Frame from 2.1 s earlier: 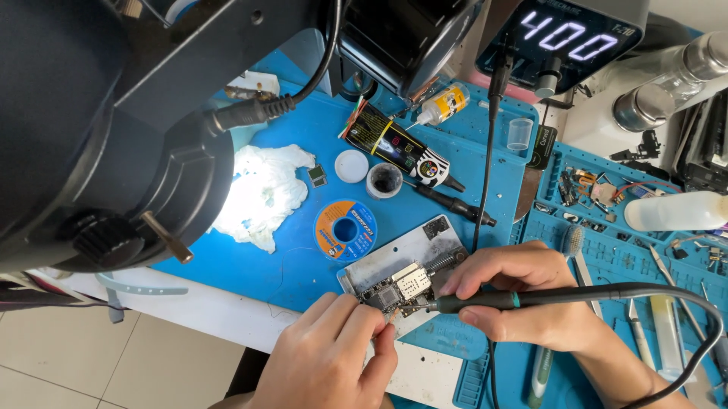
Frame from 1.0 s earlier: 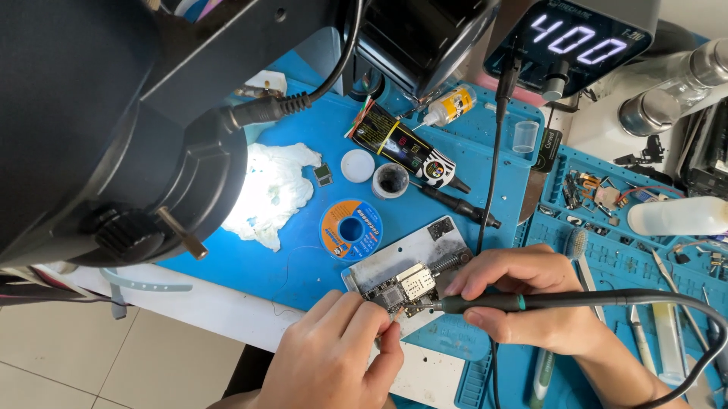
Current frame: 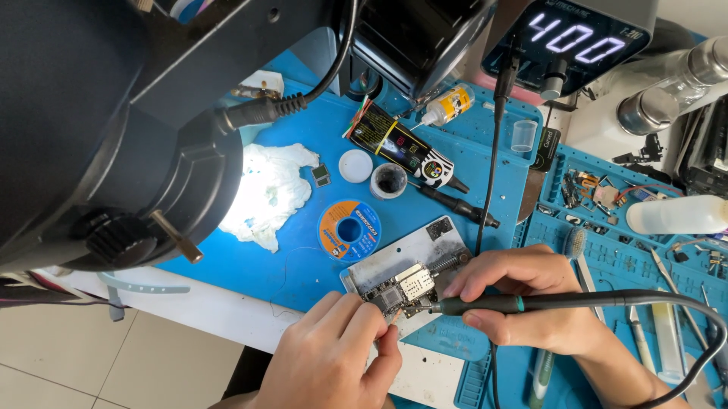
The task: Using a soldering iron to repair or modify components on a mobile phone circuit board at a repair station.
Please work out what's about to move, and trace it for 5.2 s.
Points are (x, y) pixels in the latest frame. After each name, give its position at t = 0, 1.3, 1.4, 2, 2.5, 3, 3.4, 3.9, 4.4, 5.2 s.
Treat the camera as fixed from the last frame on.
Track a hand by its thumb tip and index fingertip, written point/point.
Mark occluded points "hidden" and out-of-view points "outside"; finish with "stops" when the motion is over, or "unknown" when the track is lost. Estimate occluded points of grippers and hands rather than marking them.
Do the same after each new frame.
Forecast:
soldering iron with green grip: (500, 304) (502, 304) (503, 305) (502, 304) (515, 289) (518, 284) (534, 297) (523, 328) (498, 325) (510, 328)
small green desoldering wick spool: hidden hidden hidden (350, 363) (293, 317) (293, 314) (294, 316) (292, 322) hidden hidden
left hand: (388, 336)/(375, 339) (388, 339)/(373, 343) (388, 337)/(373, 344) (382, 340)/(365, 348) (333, 285)/(321, 304) (327, 291)/(322, 300) (325, 293)/(326, 299) (328, 295)/(327, 297) (378, 349)/(376, 331) (369, 344)/(365, 333)
right hand: (465, 316)/(465, 298) (465, 315)/(467, 299) (466, 315)/(467, 299) (469, 314)/(467, 299) (483, 298)/(486, 282) (492, 289)/(491, 272) (509, 300)/(514, 290) (495, 365)/(476, 315) (456, 335)/(463, 308) (469, 340)/(477, 324)

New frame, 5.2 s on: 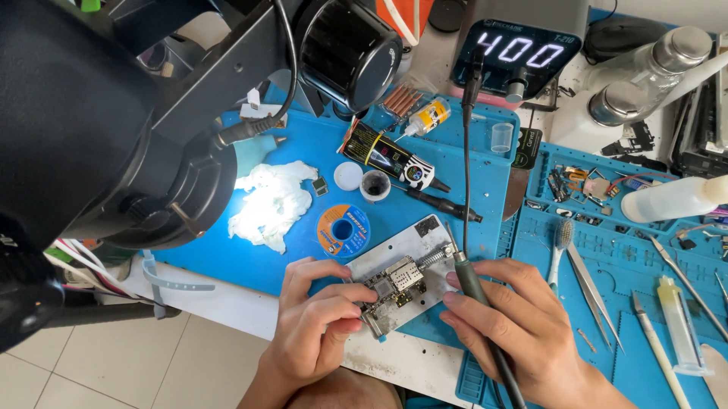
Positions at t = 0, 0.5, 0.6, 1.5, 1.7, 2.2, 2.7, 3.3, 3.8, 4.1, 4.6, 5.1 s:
left hand: (352, 319)/(351, 312) (364, 310)/(362, 309) (363, 310)/(362, 309) (360, 321)/(362, 316) (354, 309)/(358, 306) (362, 309)/(365, 305) (381, 323)/(376, 315) (362, 309)/(362, 305) (367, 323)/(371, 316) stops

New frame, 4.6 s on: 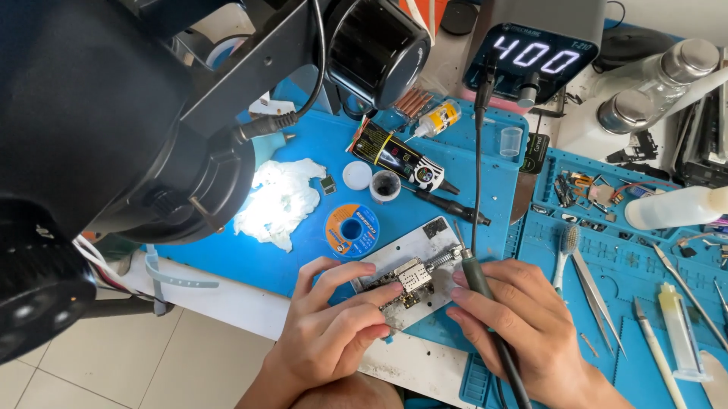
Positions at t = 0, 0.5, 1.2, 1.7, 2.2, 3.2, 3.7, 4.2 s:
left hand: (385, 328)/(381, 317) (383, 323)/(380, 316) (382, 325)/(382, 313) (380, 324)/(380, 316) (379, 325)/(380, 315) (357, 315)/(358, 312) (369, 308)/(371, 305) (374, 307)/(376, 309)

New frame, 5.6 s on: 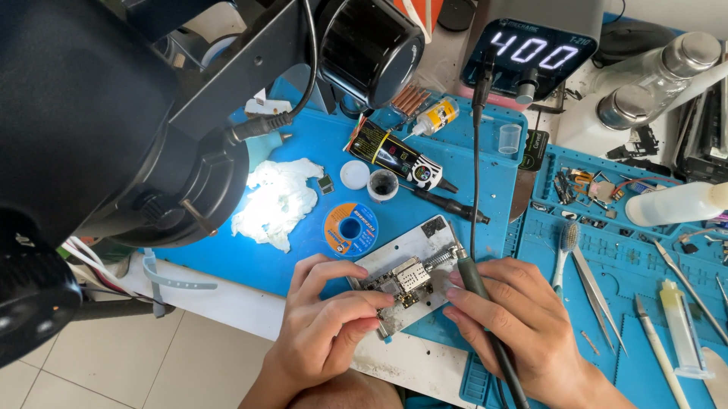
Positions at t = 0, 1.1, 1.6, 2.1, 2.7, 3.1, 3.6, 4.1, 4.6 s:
left hand: (371, 314)/(376, 308) (389, 319)/(392, 305) (371, 318)/(379, 307) (371, 309)/(374, 303) (392, 320)/(389, 309) (376, 314)/(382, 304) (382, 308)/(381, 305) (384, 319)/(386, 309) (371, 307)/(373, 303)

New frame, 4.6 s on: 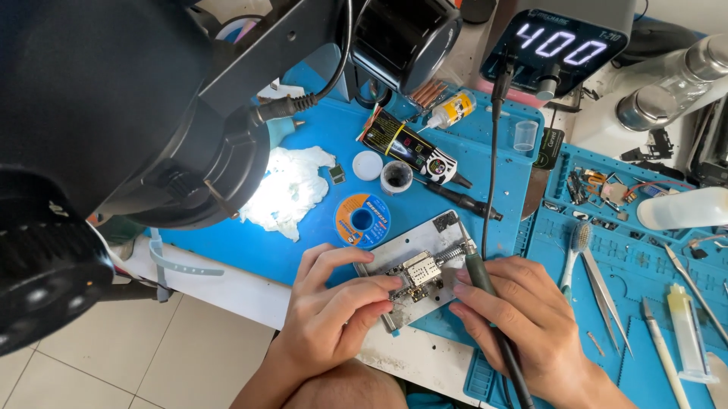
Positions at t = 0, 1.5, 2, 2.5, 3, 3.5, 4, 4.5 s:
soldering iron with green grip: (488, 295) (500, 284) (478, 266) (491, 300) (493, 304) (507, 313) (505, 325) (502, 326)
metal holder with clamped phone circuit board: (417, 270) (413, 269) (409, 269) (427, 295) (436, 281) (433, 286) (431, 295) (427, 295)
left hand: (384, 299)/(385, 296) (354, 321)/(355, 313) (338, 316)/(343, 311) (331, 310)/(336, 306) (324, 310)/(328, 302) (312, 290)/(325, 291) (384, 278)/(382, 290) (375, 265)/(371, 289)
right hand: (453, 310)/(457, 290) (441, 312)/(457, 287) (434, 293)/(456, 288) (438, 324)/(464, 315) (434, 316)/(466, 315) (460, 345)/(488, 348) (441, 348)/(476, 367) (431, 344)/(469, 354)

